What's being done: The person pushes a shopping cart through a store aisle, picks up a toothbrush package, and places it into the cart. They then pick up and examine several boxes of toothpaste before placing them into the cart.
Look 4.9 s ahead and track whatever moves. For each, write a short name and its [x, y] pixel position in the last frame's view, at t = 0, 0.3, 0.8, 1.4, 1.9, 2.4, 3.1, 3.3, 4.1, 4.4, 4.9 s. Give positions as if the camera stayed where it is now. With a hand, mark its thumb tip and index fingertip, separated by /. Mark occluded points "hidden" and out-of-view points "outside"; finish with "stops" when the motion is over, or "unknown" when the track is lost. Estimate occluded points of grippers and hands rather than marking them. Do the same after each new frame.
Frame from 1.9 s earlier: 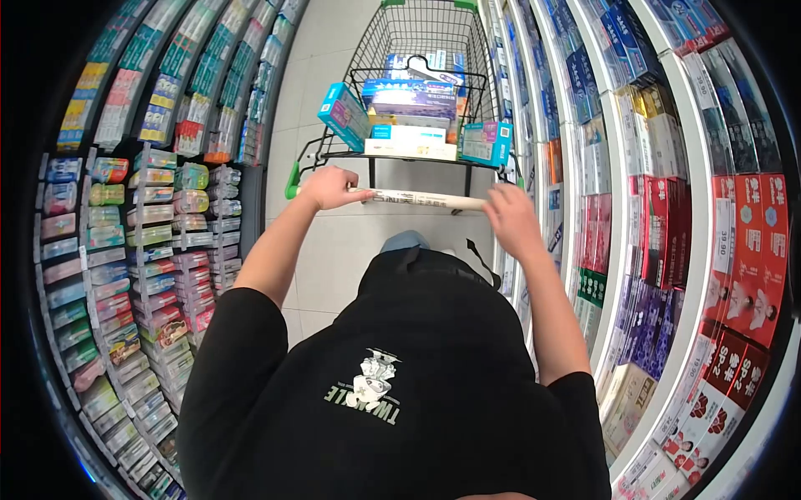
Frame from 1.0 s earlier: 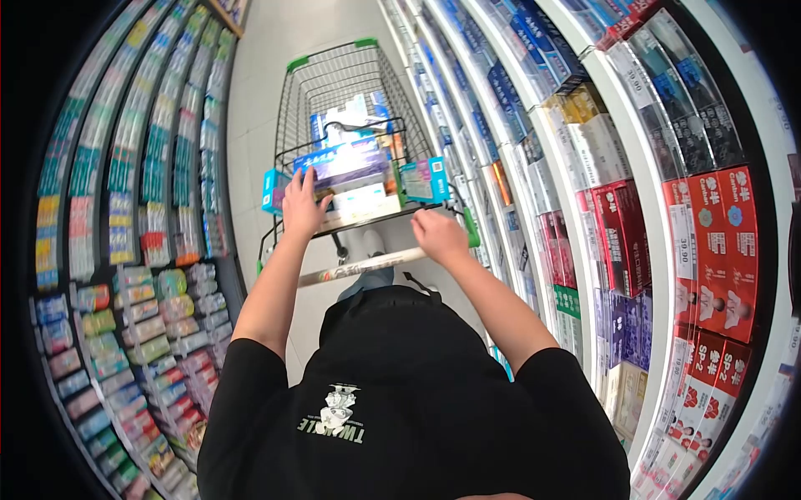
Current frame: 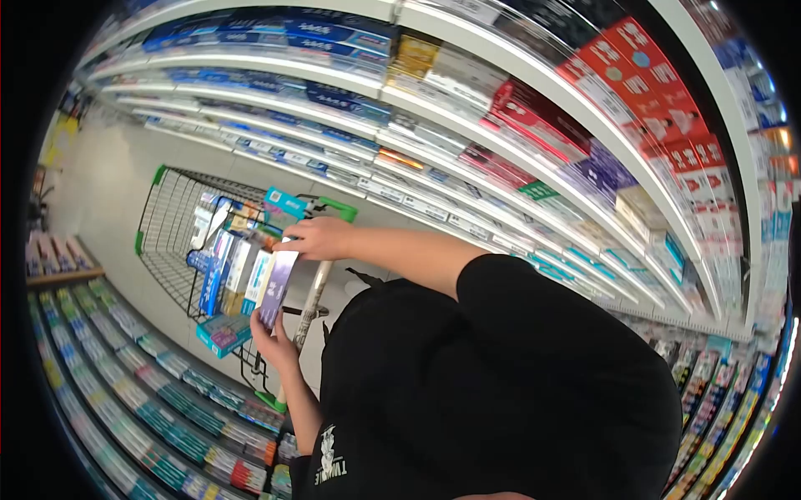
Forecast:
shopping cart with green trim: [232, 262] [232, 262] [256, 260] [309, 288] [355, 301] [384, 316] [369, 322] [363, 314] [361, 311] [334, 303] [317, 298]
purple toothpaste box: [275, 287] [275, 277] [554, 221] [608, 178] [604, 173] [605, 160] stops
dark blue toothpaste box: [217, 272] [217, 272] [217, 272] [217, 272] [217, 272] [217, 272] [217, 272] [308, 269] [390, 307] [369, 277] [352, 266]
left hand: [277, 314]/[258, 310] [270, 308]/[252, 307] [314, 310]/[308, 323] [374, 331]/[360, 346] [431, 342]/[417, 356] [468, 349]/[452, 361] [397, 342]/[376, 342] [352, 336]/[320, 333] [420, 360]/[408, 353] [421, 376]/[407, 389] [414, 367]/[397, 385]
right hand: [301, 257]/[278, 250] [311, 249]/[298, 238] [571, 240]/[588, 223] [621, 208]/[636, 194] [616, 199]/[629, 185] [613, 193]/[626, 183] [476, 288]/[471, 281] [469, 282]/[464, 275] [469, 320]/[442, 295] [447, 306]/[436, 278] [413, 287]/[405, 261]

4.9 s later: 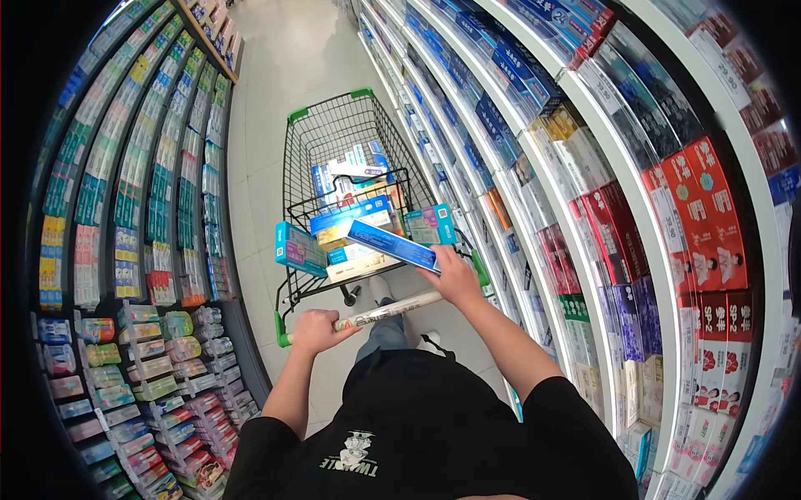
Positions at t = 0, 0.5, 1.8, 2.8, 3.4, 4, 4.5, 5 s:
shopping cart with green trim: [354, 212] [335, 171] [312, 91] [312, 59] [316, 43] [315, 43] [319, 46] [323, 34]
dark blue toothpaste box: [394, 246] [358, 166] [327, 60] outside [409, 1] [463, 17] [468, 17] [479, 30]
left hand: [357, 330]/[331, 329] [340, 277]/[314, 280] [306, 157]/[284, 159] [290, 106]/[274, 104] [295, 86]/[284, 93] [288, 92]/[285, 93] [288, 96]/[286, 98] [325, 63]/[322, 74]
right hand: [420, 271]/[433, 248] [401, 216]/[412, 197] [360, 109]/[370, 97] [413, 27]/[415, 32] [426, 27]/[430, 8] [466, 36]/[472, 16] [462, 25]/[487, 10] [474, 28]/[501, 25]

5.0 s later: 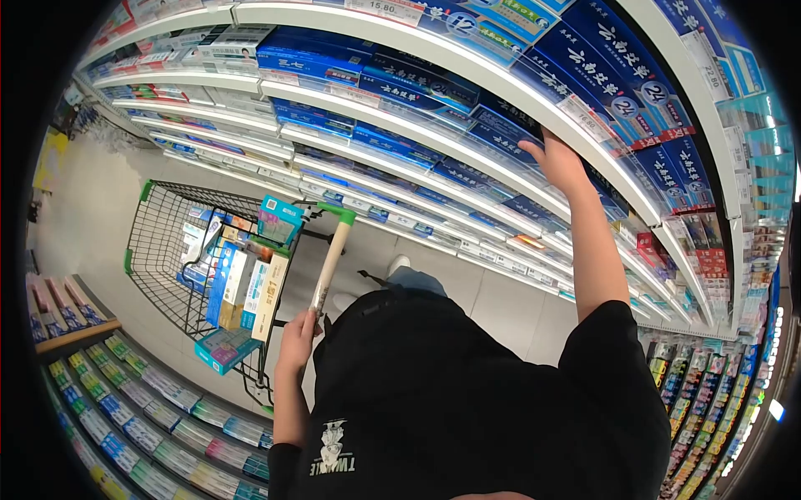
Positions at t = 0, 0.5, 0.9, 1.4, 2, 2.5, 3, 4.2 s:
shopping cart with green trim: [228, 269] [228, 275] [222, 292] [225, 281] [225, 281] [225, 281] [230, 275] [318, 348]
dark blue toothpaste box: [511, 132] [513, 139] [524, 139] stops
white and gold toothpaste box: [235, 287] [235, 287] [235, 287] [260, 264] [314, 278] [323, 298] [430, 263] [611, 214]
left hand: [311, 310]/[318, 319] [311, 311]/[320, 320] [315, 310]/[324, 319] [249, 315]/[223, 308] [268, 338]/[254, 329] [274, 312]/[288, 303] [314, 318]/[320, 328] [388, 389]/[377, 396]
right hand: [519, 143]/[542, 118] [517, 149]/[547, 115] [519, 138]/[529, 97] [413, 225]/[403, 209] [334, 294]/[315, 236] [382, 321]/[379, 294] [509, 301]/[503, 285] [641, 249]/[649, 239]

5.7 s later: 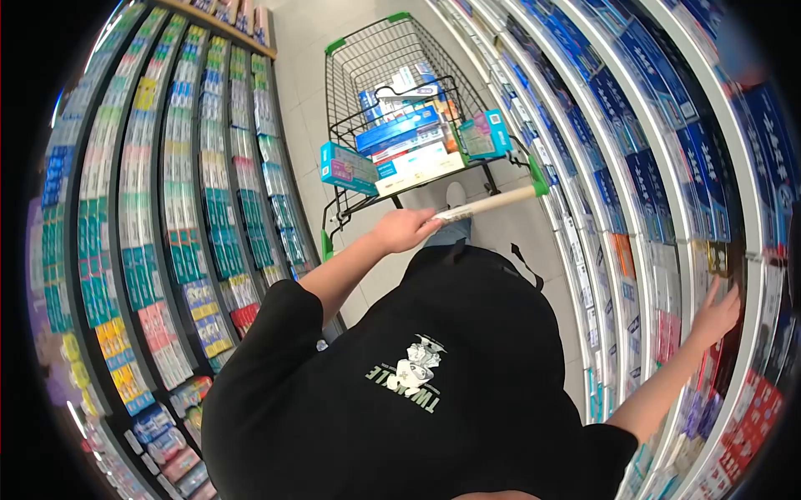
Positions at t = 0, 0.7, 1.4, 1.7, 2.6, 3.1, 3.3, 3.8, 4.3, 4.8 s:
shopping cart with green trim: [403, 127] [423, 145] [423, 145] [419, 141] [384, 75] [363, 43] [360, 37] [358, 34] [355, 40] [364, 51]
bright blue toothpaste box: [397, 130] [422, 152] [497, 239] [489, 201] [431, 86] outside outside outside outside outside
white and teal BOP toothpaste box: [411, 159] [411, 159] [411, 159] [411, 159] [411, 159] [411, 159] [411, 159] [411, 159] [411, 159] [344, 30]
left hand: [437, 223]/[427, 228] [406, 182]/[393, 156] [458, 252]/[461, 200] [416, 257]/[401, 257] [397, 154]/[385, 167] [397, 103]/[379, 114] [391, 91]/[372, 101] [387, 85]/[370, 96] [387, 81]/[372, 96] [368, 83]/[358, 75]
right hand: [719, 281]/[737, 280] [570, 259]/[572, 251] [517, 270]/[533, 228] [509, 228]/[528, 200] [457, 111]/[472, 85] outside outside outside [458, 9]/[455, 1] [430, 59]/[439, 62]

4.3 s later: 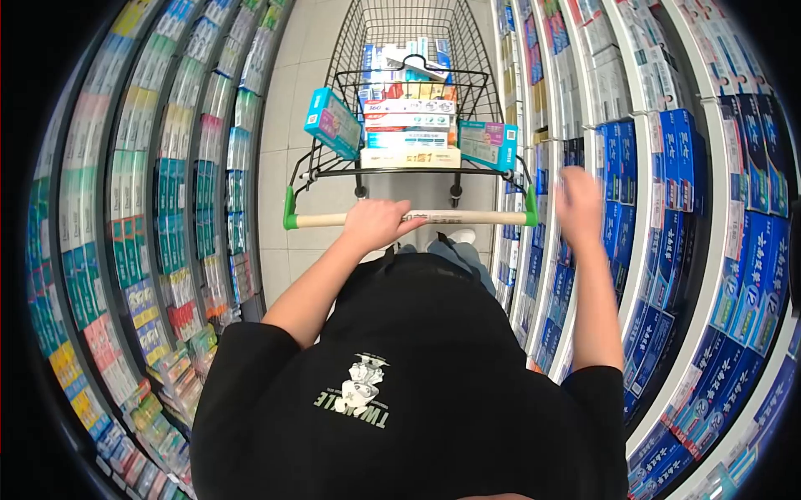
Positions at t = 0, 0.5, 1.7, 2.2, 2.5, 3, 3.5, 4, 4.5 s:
shopping cart with green trim: [411, 106] [412, 128] [422, 132] [421, 119] [421, 112] [421, 67] [430, 16] outside outside
white and teal BOP toothpaste box: [407, 140] [411, 163] [441, 220] [473, 181] [476, 166] [557, 83] [650, 13] stops
left hand: [423, 222]/[395, 219] [395, 176]/[387, 154] [386, 162]/[408, 189] [389, 256]/[357, 247] [396, 242]/[364, 236] [407, 183]/[372, 178] [401, 111]/[367, 107] [400, 69]/[367, 64] [389, 45]/[361, 38]
right hand: [556, 185]/[562, 172] [483, 209]/[489, 217] [477, 232]/[470, 221] [481, 217]/[498, 197] [490, 203]/[505, 183] [563, 121]/[587, 107] [653, 31]/[668, 38] [662, 12]/[672, 17] [658, 10]/[674, 19]

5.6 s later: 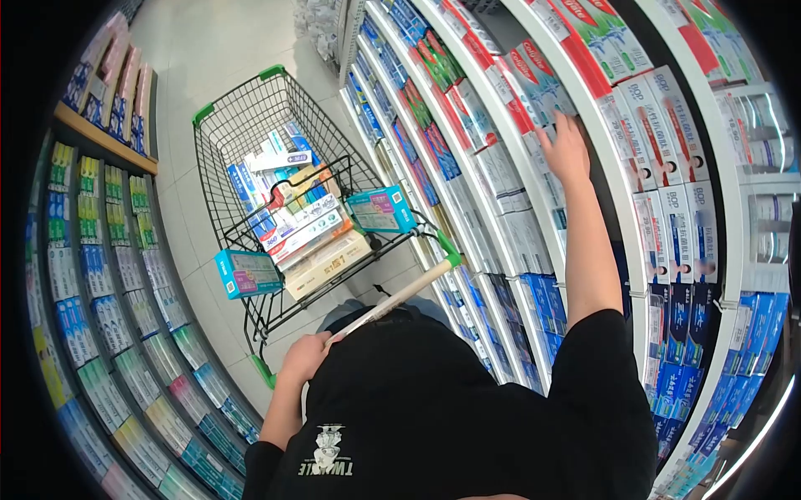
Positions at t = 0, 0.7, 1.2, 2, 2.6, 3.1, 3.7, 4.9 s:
shopping cart with green trim: [298, 210] [297, 231] [302, 221] [302, 221] [303, 204] [294, 166] [275, 127] [261, 135]
white and teal BOP toothpaste box: [551, 147] [557, 158] [562, 165] stops
red and white Colgate toothpaste box: [299, 221] [299, 221] [308, 217] [382, 310] [484, 238] [509, 156] [528, 84] [511, 81]
left hand: [340, 336]/[329, 347] [314, 321]/[311, 329] [288, 261]/[278, 234] [374, 333]/[349, 312] [354, 318]/[329, 320] [338, 265]/[311, 269] [318, 220]/[291, 225] [291, 216]/[284, 216]
right hand: [541, 129]/[557, 113] [474, 60]/[487, 39] [410, 233]/[403, 217] [441, 318]/[438, 298] [510, 285]/[508, 270] [533, 203]/[548, 187] [541, 101]/[558, 103] [349, 186]/[349, 181]

